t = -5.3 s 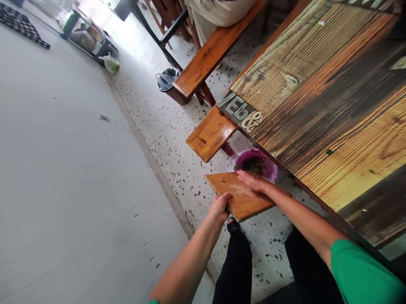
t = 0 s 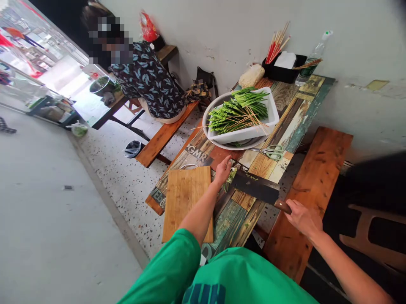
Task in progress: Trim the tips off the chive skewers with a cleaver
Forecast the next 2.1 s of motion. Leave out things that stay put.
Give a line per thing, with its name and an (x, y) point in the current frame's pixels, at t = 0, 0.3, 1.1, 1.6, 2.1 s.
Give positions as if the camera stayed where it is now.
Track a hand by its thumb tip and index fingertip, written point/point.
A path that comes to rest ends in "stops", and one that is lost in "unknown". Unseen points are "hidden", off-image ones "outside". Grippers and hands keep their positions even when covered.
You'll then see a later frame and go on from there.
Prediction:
cleaver with wooden handle: (259, 189) (252, 191) (276, 200) (272, 197) (253, 189)
pale green vegetable scraps: (230, 177) (230, 177) (241, 182) (243, 180) (248, 181)
left hand: (231, 164)/(234, 156) (258, 212)/(263, 192) (236, 174)/(229, 160) (241, 178)/(236, 163) (252, 183)/(249, 171)
right hand: (285, 211)/(287, 210) (287, 206)/(284, 205) (281, 226)/(279, 230) (271, 221)/(269, 228) (250, 211)/(249, 217)

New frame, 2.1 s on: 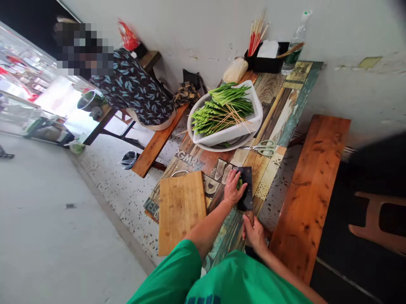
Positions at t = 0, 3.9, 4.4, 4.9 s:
cleaver with wooden handle: (245, 191) (183, 208) stops
white tray of chive skewers: (226, 112) (226, 114) (227, 112) (205, 139)
right hand: (244, 215)/(245, 221) (249, 108)/(254, 110) (257, 111)/(260, 111) (239, 138)/(245, 144)

